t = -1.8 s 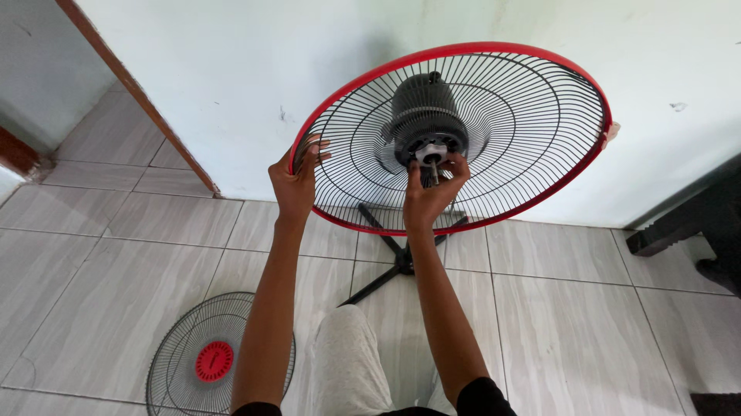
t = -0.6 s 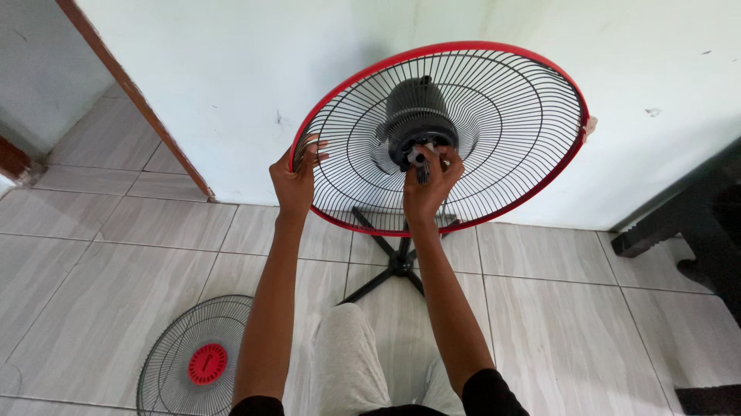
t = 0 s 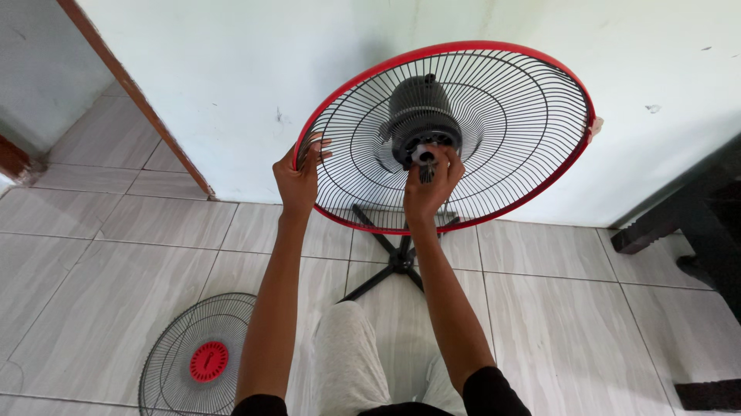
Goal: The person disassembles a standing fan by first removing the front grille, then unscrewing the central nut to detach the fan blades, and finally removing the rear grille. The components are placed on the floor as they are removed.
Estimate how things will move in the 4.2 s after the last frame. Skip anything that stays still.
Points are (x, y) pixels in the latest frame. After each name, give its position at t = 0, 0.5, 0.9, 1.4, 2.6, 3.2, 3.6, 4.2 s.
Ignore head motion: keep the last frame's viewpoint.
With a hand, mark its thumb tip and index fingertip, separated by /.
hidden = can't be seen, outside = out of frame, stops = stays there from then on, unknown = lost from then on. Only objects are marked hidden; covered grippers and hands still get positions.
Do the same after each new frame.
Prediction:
right hand: (415, 162)/(429, 146) (411, 156)/(439, 150) (408, 157)/(438, 141) (415, 162)/(435, 142) (410, 149)/(439, 148) (408, 153)/(445, 140) (411, 157)/(436, 141) (410, 154)/(441, 145)

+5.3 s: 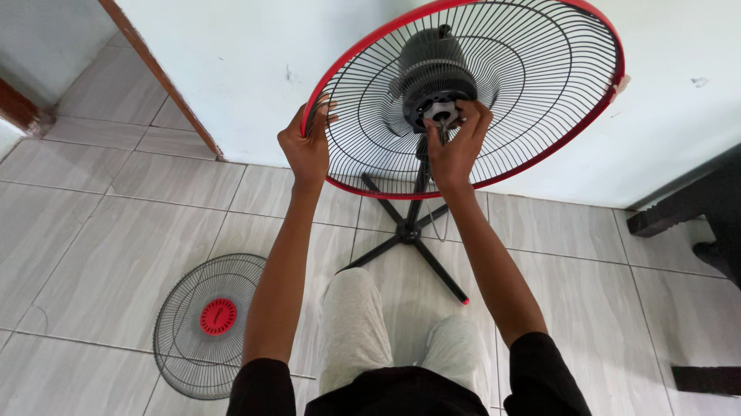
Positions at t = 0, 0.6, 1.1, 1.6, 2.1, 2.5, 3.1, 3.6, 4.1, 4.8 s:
right hand: (428, 123)/(454, 105) (428, 125)/(426, 114) (425, 118)/(461, 106) (429, 127)/(435, 107) (429, 117)/(458, 112) (424, 128)/(439, 105) (435, 112)/(459, 110) (427, 117)/(443, 110) (433, 109)/(468, 106) (423, 113)/(451, 99)

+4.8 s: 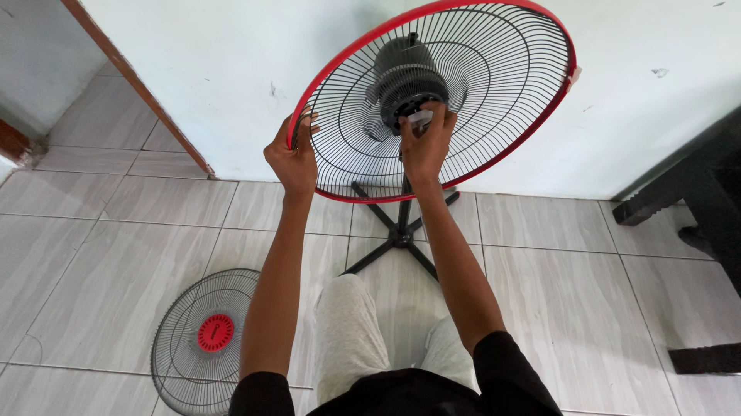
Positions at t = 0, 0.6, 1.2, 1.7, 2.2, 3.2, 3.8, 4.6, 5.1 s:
red-rimmed wire fan grille: (426, 102) (427, 105) (425, 103) (426, 105) (428, 106) (428, 111) (403, 121) (202, 265) (111, 388)
white plastic lock nut: (420, 119) (427, 129) (441, 155) (440, 152) (438, 150) (560, 140) (447, 160) (315, 183) hidden
left hand: (306, 117)/(307, 108) (306, 118)/(308, 109) (304, 118)/(304, 107) (304, 120)/(304, 109) (305, 118)/(306, 108) (302, 120)/(305, 112) (262, 151)/(262, 139) (66, 386)/(61, 375) outside
right hand: (401, 118)/(426, 103) (412, 131)/(429, 114) (428, 149)/(441, 150) (453, 141)/(439, 130) (445, 143)/(440, 142) (556, 118)/(550, 118) (544, 116)/(536, 119) (294, 178)/(292, 180) (175, 263)/(180, 263)

